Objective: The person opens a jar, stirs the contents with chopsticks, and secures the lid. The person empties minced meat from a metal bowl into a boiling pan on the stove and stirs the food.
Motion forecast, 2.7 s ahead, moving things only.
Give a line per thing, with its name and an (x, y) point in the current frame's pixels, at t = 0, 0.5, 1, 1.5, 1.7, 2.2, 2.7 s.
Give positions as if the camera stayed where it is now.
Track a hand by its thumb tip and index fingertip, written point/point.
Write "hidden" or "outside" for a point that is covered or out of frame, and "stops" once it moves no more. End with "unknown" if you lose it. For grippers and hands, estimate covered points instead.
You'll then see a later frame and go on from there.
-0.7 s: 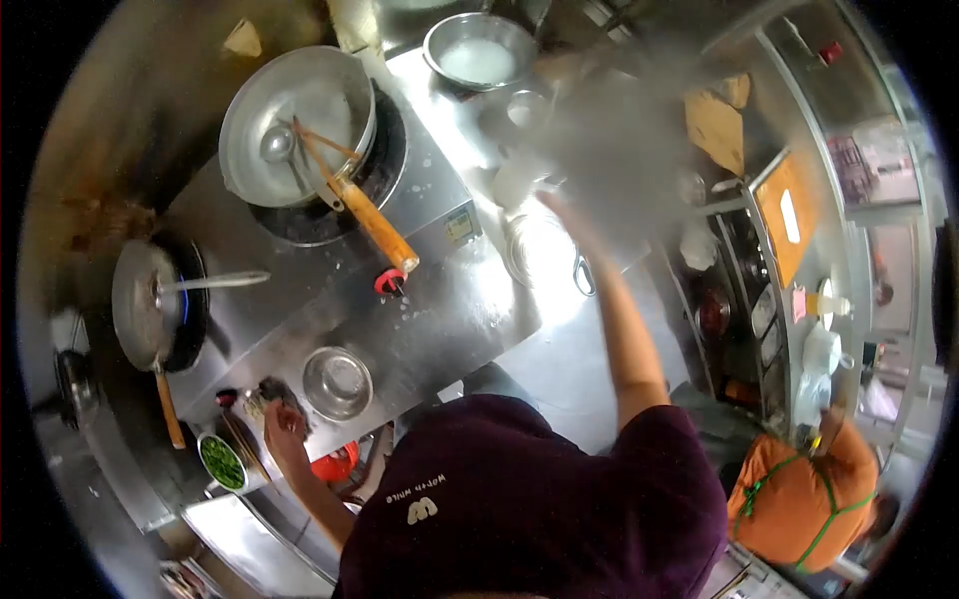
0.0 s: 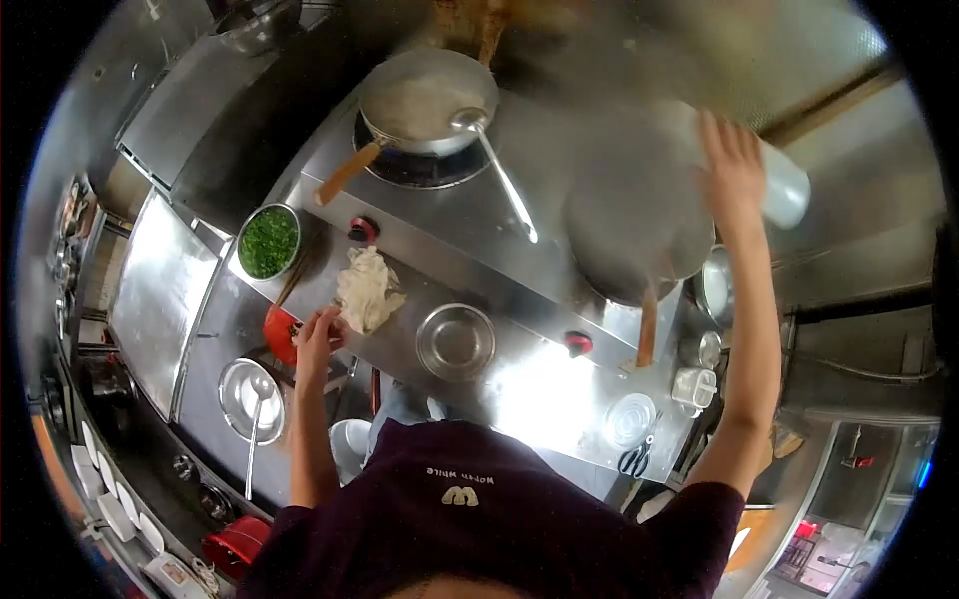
translucent white squeeze bottle: (745, 168) (676, 121) (615, 91) (781, 366) (704, 356) (695, 357) (695, 357)
left hand: (328, 313)/(339, 314) (284, 293)/(294, 297) (328, 250)/(338, 252) (382, 285)/(390, 282) (420, 298)/(425, 296) (428, 322)/(427, 314) (449, 323)/(445, 320)
right hand: (703, 161)/(706, 109) (506, 70)/(499, 58) (588, 82)/(594, 57) (768, 373)/(791, 374) (704, 364)/(726, 364) (707, 390)/(714, 391) (720, 395)/(717, 399)

